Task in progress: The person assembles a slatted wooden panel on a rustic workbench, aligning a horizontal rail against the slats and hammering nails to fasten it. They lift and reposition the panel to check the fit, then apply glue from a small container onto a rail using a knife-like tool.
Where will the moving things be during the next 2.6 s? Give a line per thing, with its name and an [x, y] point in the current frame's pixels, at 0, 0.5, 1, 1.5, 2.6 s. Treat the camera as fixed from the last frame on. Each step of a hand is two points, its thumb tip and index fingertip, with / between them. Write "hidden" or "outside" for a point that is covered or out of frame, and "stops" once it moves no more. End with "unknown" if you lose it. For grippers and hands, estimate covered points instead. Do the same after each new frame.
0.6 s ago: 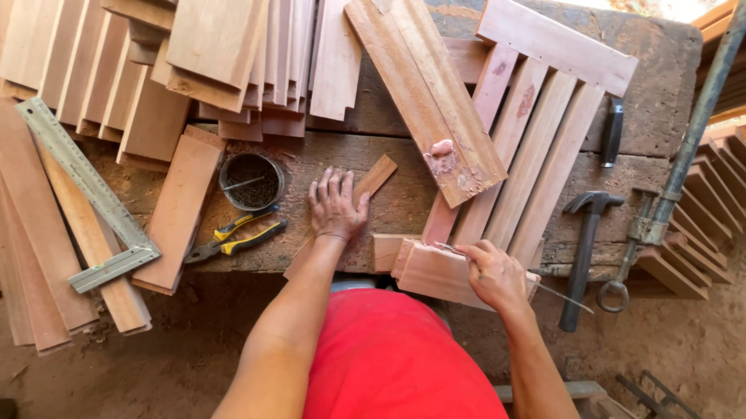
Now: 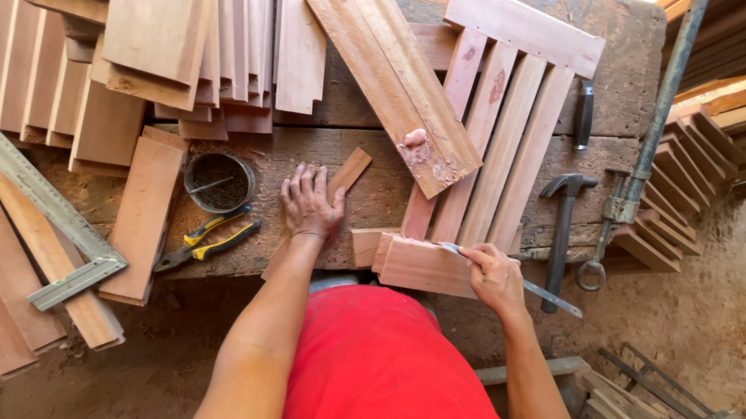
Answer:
thin metal blade tool: [511, 278] [520, 267] [512, 283] [512, 244] [492, 192]
right hand: [470, 263]/[459, 255] [476, 257]/[461, 254] [470, 267]/[462, 260] [476, 217]/[466, 204] [447, 169]/[439, 159]

